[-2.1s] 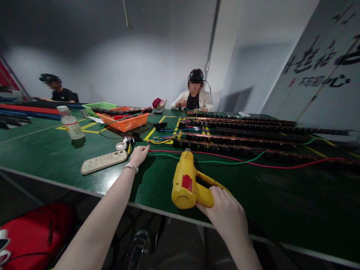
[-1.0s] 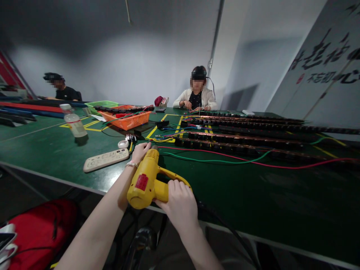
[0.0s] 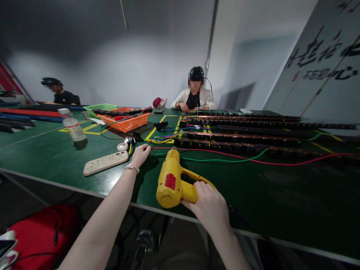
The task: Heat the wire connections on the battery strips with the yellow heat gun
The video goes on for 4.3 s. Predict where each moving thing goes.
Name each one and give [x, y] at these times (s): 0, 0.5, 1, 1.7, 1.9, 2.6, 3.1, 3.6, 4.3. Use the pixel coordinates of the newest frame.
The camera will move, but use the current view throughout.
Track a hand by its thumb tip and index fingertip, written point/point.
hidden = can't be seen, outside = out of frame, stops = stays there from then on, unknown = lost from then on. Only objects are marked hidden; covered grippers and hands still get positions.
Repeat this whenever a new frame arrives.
yellow heat gun: [173, 182] [179, 180] [161, 180] [147, 183] [147, 184] [175, 181] [173, 181] [157, 182] [148, 182]
right hand: [180, 197]/[195, 194] [187, 196]/[201, 194] [169, 198]/[182, 191] [156, 202]/[169, 191] [155, 201]/[170, 191] [183, 197]/[197, 193] [183, 197]/[195, 195] [167, 199]/[178, 194] [157, 198]/[170, 189]

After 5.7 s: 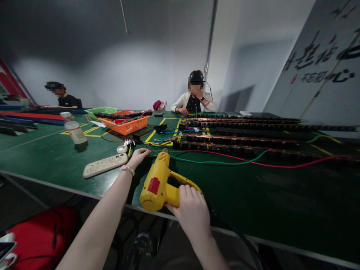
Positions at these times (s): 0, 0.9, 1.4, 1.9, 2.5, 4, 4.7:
yellow heat gun: [158, 184] [161, 183] [178, 181] [160, 185] [144, 187] [158, 183] [147, 184]
right hand: [168, 202]/[179, 196] [170, 199]/[183, 193] [188, 196]/[201, 196] [171, 202]/[182, 197] [155, 206]/[167, 195] [168, 199]/[179, 195] [155, 200]/[169, 192]

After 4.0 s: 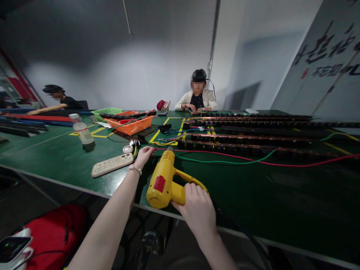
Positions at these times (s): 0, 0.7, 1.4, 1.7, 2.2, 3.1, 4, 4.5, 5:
yellow heat gun: [164, 183] [154, 184] [187, 181] [185, 180] [159, 182] [157, 185] [194, 181] [177, 181] [152, 185]
left hand: [156, 147]/[155, 150] [154, 150]/[153, 152] [157, 154]/[157, 156] [158, 151]/[157, 153] [157, 150]/[155, 154] [155, 147]/[154, 150] stops
right hand: [174, 199]/[185, 195] [162, 200]/[176, 192] [195, 196]/[210, 195] [194, 196]/[208, 196] [169, 197]/[180, 193] [169, 200]/[179, 193] [204, 197]/[219, 197] [185, 198]/[200, 197] [160, 203]/[174, 195]

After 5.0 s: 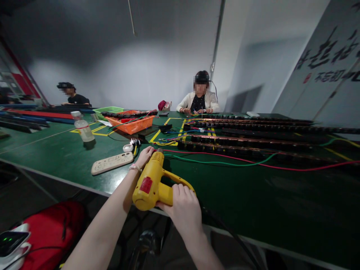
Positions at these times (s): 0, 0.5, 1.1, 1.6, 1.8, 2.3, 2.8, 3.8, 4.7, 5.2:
yellow heat gun: [151, 184] [150, 185] [183, 183] [187, 182] [177, 182] [153, 182] [150, 185] [187, 183] [146, 182] [153, 183]
right hand: [159, 202]/[173, 195] [158, 206]/[173, 195] [191, 200]/[207, 197] [194, 200]/[210, 200] [185, 199]/[199, 199] [160, 200]/[174, 194] [158, 203]/[172, 195] [194, 200]/[210, 201] [153, 199]/[168, 192] [161, 201]/[175, 194]

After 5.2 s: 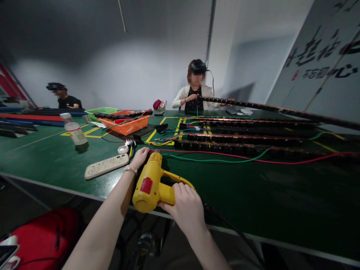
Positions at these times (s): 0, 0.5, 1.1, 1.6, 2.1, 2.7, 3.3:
yellow heat gun: [151, 184] [180, 182] [193, 180] [159, 182] [146, 185] [176, 180] [186, 179]
right hand: [159, 202]/[174, 194] [188, 197]/[203, 195] [200, 199]/[217, 199] [166, 200]/[179, 194] [152, 203]/[168, 194] [183, 197]/[199, 194] [192, 197]/[207, 197]

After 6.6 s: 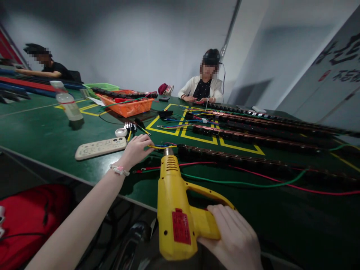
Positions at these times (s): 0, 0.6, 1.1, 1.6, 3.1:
yellow heat gun: [177, 210] [189, 198] [176, 182] [147, 184] [176, 184]
left hand: [154, 148]/[153, 149] [146, 146]/[145, 152] [148, 141]/[148, 144] [145, 141]/[148, 142] [145, 140]/[145, 146]
right hand: [201, 229]/[207, 209] [205, 213]/[214, 201] [189, 199]/[201, 198] [158, 201]/[173, 195] [191, 203]/[203, 190]

